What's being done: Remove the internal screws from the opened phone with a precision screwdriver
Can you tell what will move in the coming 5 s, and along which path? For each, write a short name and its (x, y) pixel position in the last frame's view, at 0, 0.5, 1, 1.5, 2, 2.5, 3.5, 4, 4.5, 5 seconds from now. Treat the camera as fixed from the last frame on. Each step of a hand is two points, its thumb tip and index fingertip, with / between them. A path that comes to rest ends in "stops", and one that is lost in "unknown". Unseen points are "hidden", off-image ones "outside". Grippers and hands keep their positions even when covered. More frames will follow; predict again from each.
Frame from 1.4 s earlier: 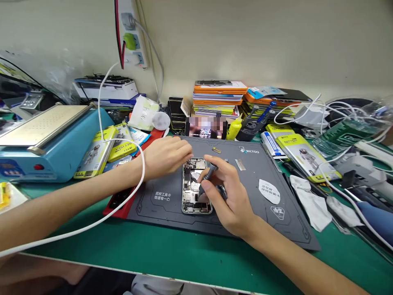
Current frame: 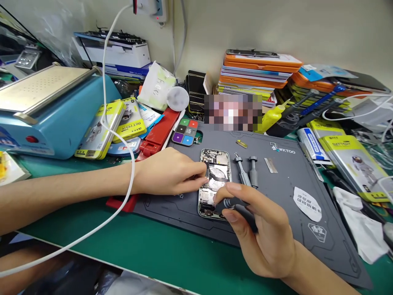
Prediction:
grey precision screwdriver: (233, 206) (225, 215) (233, 206) (231, 196) (222, 200) (223, 200) (222, 203) (224, 196) (221, 203) (229, 194)
right hand: (227, 212)/(228, 185) (222, 218)/(212, 202) (229, 214)/(221, 185) (220, 206)/(227, 172) (217, 208)/(216, 172) (221, 207)/(216, 174) (221, 209)/(213, 175) (221, 206)/(220, 171) (216, 210)/(212, 179) (224, 202)/(230, 173)

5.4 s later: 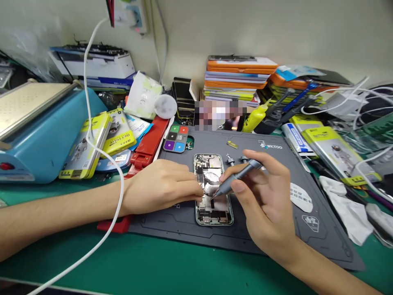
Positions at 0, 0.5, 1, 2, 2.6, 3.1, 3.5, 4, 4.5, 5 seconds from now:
grey precision screwdriver: (236, 176) (244, 177) (246, 178) (240, 166) (239, 166) (235, 167) (235, 167) (239, 166) (239, 167) (235, 170)
left hand: (202, 196)/(200, 197) (210, 126)/(209, 126) (210, 139)/(206, 143) (211, 190)/(211, 196) (212, 191)/(213, 200) (212, 195)/(216, 202) (212, 196)/(214, 202) (213, 191)/(217, 198) (214, 195)/(216, 204) (214, 201)/(215, 207)
right hand: (238, 181)/(246, 153) (248, 175)/(249, 148) (251, 172)/(255, 147) (242, 164)/(251, 144) (243, 163)/(248, 145) (240, 163)/(241, 143) (238, 164)/(240, 144) (245, 165)/(251, 143) (244, 166)/(247, 143) (241, 167)/(242, 144)

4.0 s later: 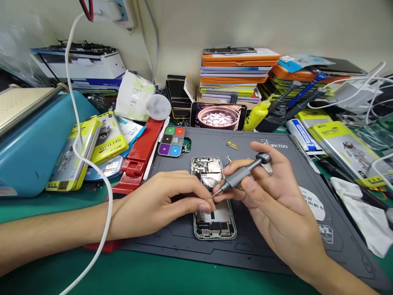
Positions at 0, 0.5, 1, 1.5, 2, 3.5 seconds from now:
grey precision screwdriver: (239, 175) (239, 176) (236, 178) (234, 180) (234, 180) (233, 184)
left hand: (211, 203)/(215, 211) (212, 208)/(214, 218) (212, 215)/(214, 222) (212, 220)/(214, 225) (213, 222)/(214, 226) (214, 227)/(217, 233)
right hand: (247, 173)/(253, 146) (245, 175)/(248, 147) (242, 175)/(242, 148) (238, 176)/(237, 147) (239, 178)/(238, 147) (237, 176)/(234, 146)

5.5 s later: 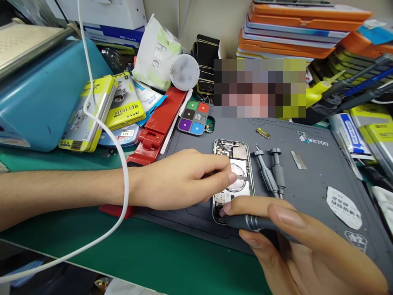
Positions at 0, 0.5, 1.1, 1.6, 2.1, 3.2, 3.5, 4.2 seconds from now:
grey precision screwdriver: (259, 223) (252, 227) (284, 240) (285, 241) (286, 242) (272, 242) (275, 242) (276, 247)
left hand: (239, 176)/(213, 191) (241, 178)/(214, 191) (246, 177)/(217, 197) (246, 182)/(216, 196) (247, 189)/(217, 199) (242, 183)/(229, 186) (241, 191)/(231, 192) (236, 187)/(243, 195)
right hand: (254, 222)/(236, 195) (246, 225)/(229, 209) (286, 267)/(239, 235) (280, 262)/(245, 248) (276, 255)/(243, 246) (283, 269)/(235, 249) (301, 282)/(238, 248) outside/(235, 252)

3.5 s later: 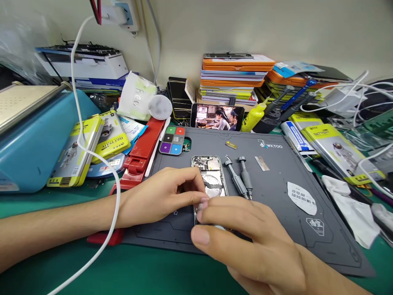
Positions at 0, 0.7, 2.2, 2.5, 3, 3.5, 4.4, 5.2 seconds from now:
grey precision screwdriver: (219, 228) (218, 230) (219, 222) (219, 221) (249, 180) (241, 174) (240, 171) (238, 171)
left hand: (210, 196)/(203, 199) (206, 194)/(214, 200) (210, 183)/(202, 191) (211, 190)/(205, 195) (210, 198)/(205, 201) (211, 201)/(209, 204) stops
right hand: (235, 252)/(194, 238) (235, 258)/(191, 241) (209, 234)/(188, 227) (208, 234)/(192, 228) (238, 192)/(271, 148) (234, 180)/(253, 143) (234, 174)/(253, 141) (232, 175)/(250, 142)

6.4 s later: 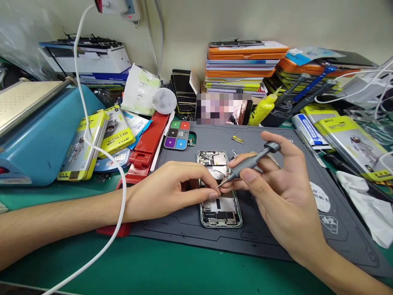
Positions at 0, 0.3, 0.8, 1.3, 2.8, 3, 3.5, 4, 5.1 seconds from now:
left hand: (219, 194)/(218, 196) (218, 191)/(218, 194) (217, 189)/(217, 195) (217, 189)/(217, 195) (217, 197)/(220, 199) (218, 197)/(220, 199) (217, 195)/(222, 202) (218, 196)/(222, 203) (218, 199)/(222, 206)
right hand: (243, 164)/(261, 134) (245, 166)/(263, 136) (245, 165)/(266, 134) (249, 165)/(267, 134) (250, 168)/(269, 130) (250, 169)/(269, 132) (249, 170)/(263, 134) (248, 168)/(258, 134) (242, 167)/(247, 134)

